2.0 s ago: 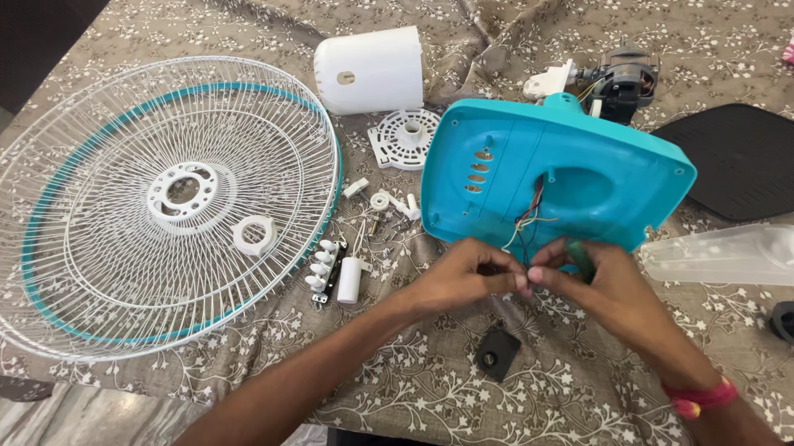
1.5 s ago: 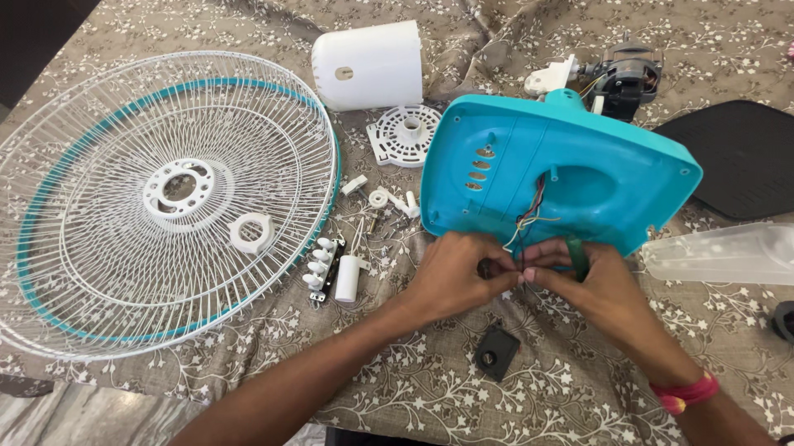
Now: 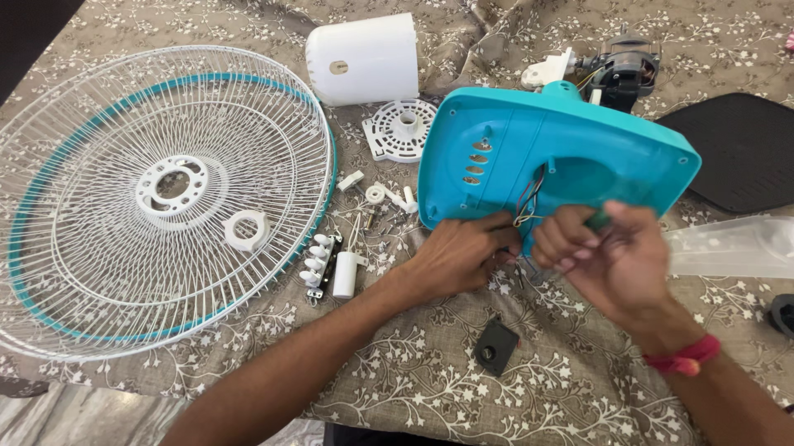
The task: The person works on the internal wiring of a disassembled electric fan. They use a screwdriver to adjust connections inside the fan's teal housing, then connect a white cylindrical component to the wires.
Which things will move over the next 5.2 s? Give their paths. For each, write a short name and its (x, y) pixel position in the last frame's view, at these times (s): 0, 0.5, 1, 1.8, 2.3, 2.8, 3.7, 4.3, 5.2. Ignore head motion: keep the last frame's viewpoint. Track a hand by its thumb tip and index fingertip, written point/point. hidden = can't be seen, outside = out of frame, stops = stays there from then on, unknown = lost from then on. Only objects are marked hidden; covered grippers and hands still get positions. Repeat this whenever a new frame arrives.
green-handled screwdriver: (588, 228) (571, 244) (567, 243) (561, 241) (559, 245) (544, 263) hidden hidden hidden
bundle of coloured fan wires: (527, 209) (527, 212) (527, 213) (528, 211) (526, 213) (537, 194) (538, 182) stops
left hand: (507, 264)/(510, 254) (511, 267)/(513, 254) (507, 268)/(513, 255) (503, 266)/(511, 250) (529, 291)/(509, 284) (529, 286)/(524, 272) (525, 284)/(510, 273) (518, 281)/(516, 272) (524, 283)/(521, 272)
right hand: (613, 195)/(602, 244) (577, 215)/(589, 255) (574, 215)/(586, 254) (565, 210)/(578, 254) (564, 216)/(573, 259) (552, 229)/(543, 268) (536, 214)/(584, 247) (533, 200)/(549, 245) (595, 213)/(606, 260)

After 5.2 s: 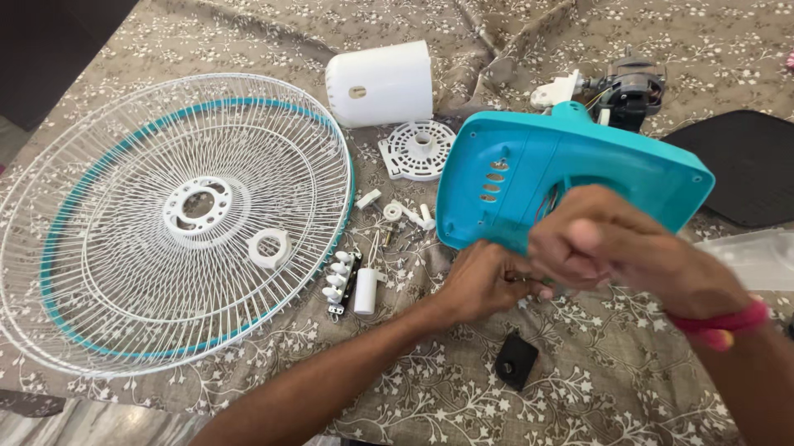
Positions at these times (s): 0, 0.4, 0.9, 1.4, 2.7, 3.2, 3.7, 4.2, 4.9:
green-handled screwdriver: hidden (530, 239) (578, 262) (585, 263) (588, 263) (591, 264) (601, 269) (578, 277) (582, 269)
bundle of coloured fan wires: (551, 202) (543, 234) (541, 231) (545, 225) (537, 223) (536, 225) stops
left hand: (534, 298)/(530, 287) (544, 291)/(525, 282) (508, 287)/(531, 279) (514, 257)/(522, 251) (519, 258)/(518, 252) (524, 262)/(526, 251) (530, 260)/(529, 250) (532, 272)/(520, 251) (529, 270)/(525, 262)
right hand: (604, 231)/(615, 275) (520, 263)/(526, 218) (557, 269)/(548, 272) (537, 276)/(541, 273) (539, 267)/(538, 268) (545, 256)/(544, 249) (544, 253)/(550, 242) (537, 256)/(541, 250) (535, 261)/(532, 257)

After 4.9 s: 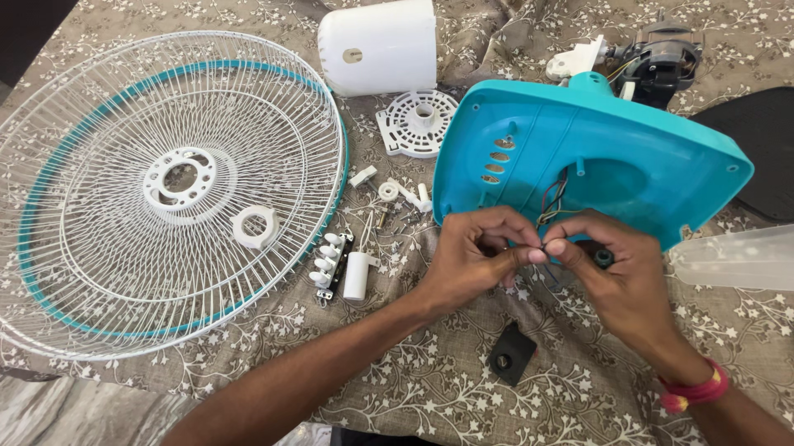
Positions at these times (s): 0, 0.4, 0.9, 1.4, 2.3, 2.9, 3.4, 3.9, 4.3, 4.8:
green-handled screwdriver: (602, 256) (611, 267) (612, 267) (609, 262) (601, 266) (612, 257) (599, 263) (604, 263) (619, 263) (620, 263)
left hand: (541, 256)/(537, 247) (535, 256)/(534, 246) (530, 246)/(533, 240) (526, 248)/(530, 249) (514, 261)/(540, 252) (520, 243)/(535, 239) (514, 255)/(538, 240) (516, 243)/(541, 241) (524, 240)/(538, 235) (526, 242)/(539, 238)
right hand: (549, 246)/(546, 241) (549, 252)/(549, 243) (548, 252)/(547, 238) (553, 253)/(548, 243) (555, 253)/(547, 239) (554, 251)/(550, 237) (558, 249)/(548, 236) (557, 245)/(549, 233) (559, 245)/(555, 233) (560, 250)/(561, 234)

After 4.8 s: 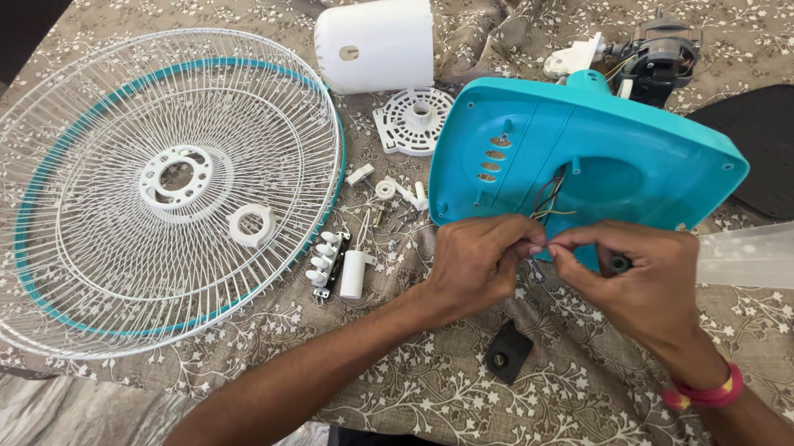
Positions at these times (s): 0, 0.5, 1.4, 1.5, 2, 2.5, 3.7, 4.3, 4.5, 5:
green-handled screwdriver: (618, 263) (616, 253) (603, 249) (609, 249) (620, 251) (608, 265) (617, 269) (605, 262) (614, 259) (603, 271)
left hand: (523, 241)/(536, 237) (525, 241)/(533, 238) (508, 243)/(538, 239) (512, 239)/(537, 235) (525, 234)/(536, 230) (550, 247)/(551, 228) (519, 252)/(534, 247) (508, 251)/(531, 241) (508, 262)/(534, 249) (517, 251)/(529, 250)
right hand: (558, 250)/(559, 234) (554, 253)/(551, 238) (555, 244)/(544, 238) (554, 240)/(544, 239) (559, 249)/(557, 240) (559, 247)/(572, 233) (551, 259)/(553, 250) (554, 257)/(548, 243) (551, 264)/(547, 250) (547, 263)/(543, 249)

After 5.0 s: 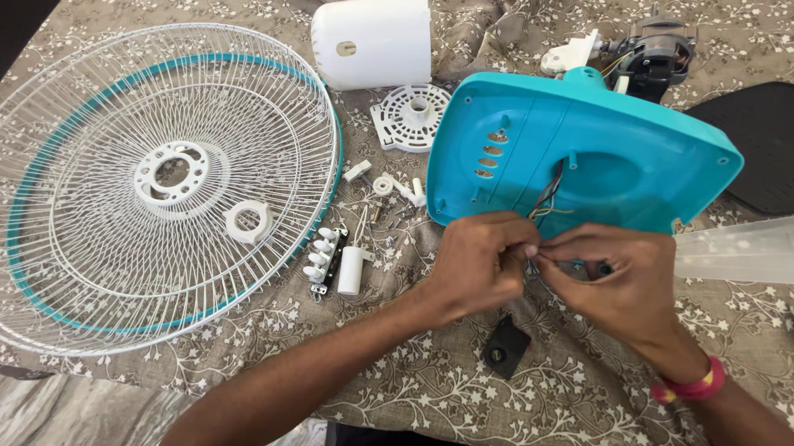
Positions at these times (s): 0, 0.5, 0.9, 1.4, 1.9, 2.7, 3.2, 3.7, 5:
left hand: (517, 248)/(529, 247) (513, 249)/(531, 249) (533, 237)/(531, 240) (540, 248)/(545, 242) (545, 269)/(549, 261) (534, 242)/(536, 238) (541, 242)/(533, 237) (525, 244)/(525, 237) (520, 249)/(537, 244)
right hand: (546, 260)/(542, 247) (543, 262)/(551, 256) (550, 246)/(578, 219) (559, 237)/(582, 234) (555, 236)/(580, 222) (560, 246)/(560, 232) (557, 243)/(564, 233) (550, 255)/(553, 238) (556, 243)/(551, 240)

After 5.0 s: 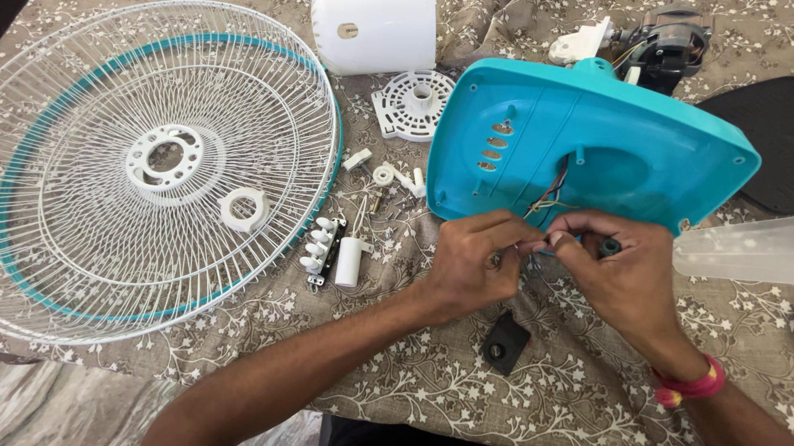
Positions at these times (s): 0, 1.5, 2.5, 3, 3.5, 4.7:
left hand: (522, 241)/(540, 236) (542, 230)/(534, 221) (538, 225)/(535, 214) (540, 222)/(530, 217) (543, 226)/(542, 216) (539, 256)/(539, 246)
right hand: (559, 236)/(554, 232) (560, 230)/(570, 216) (560, 230)/(562, 212) (559, 231)/(566, 213) (555, 231)/(565, 216) (562, 253)/(567, 249)

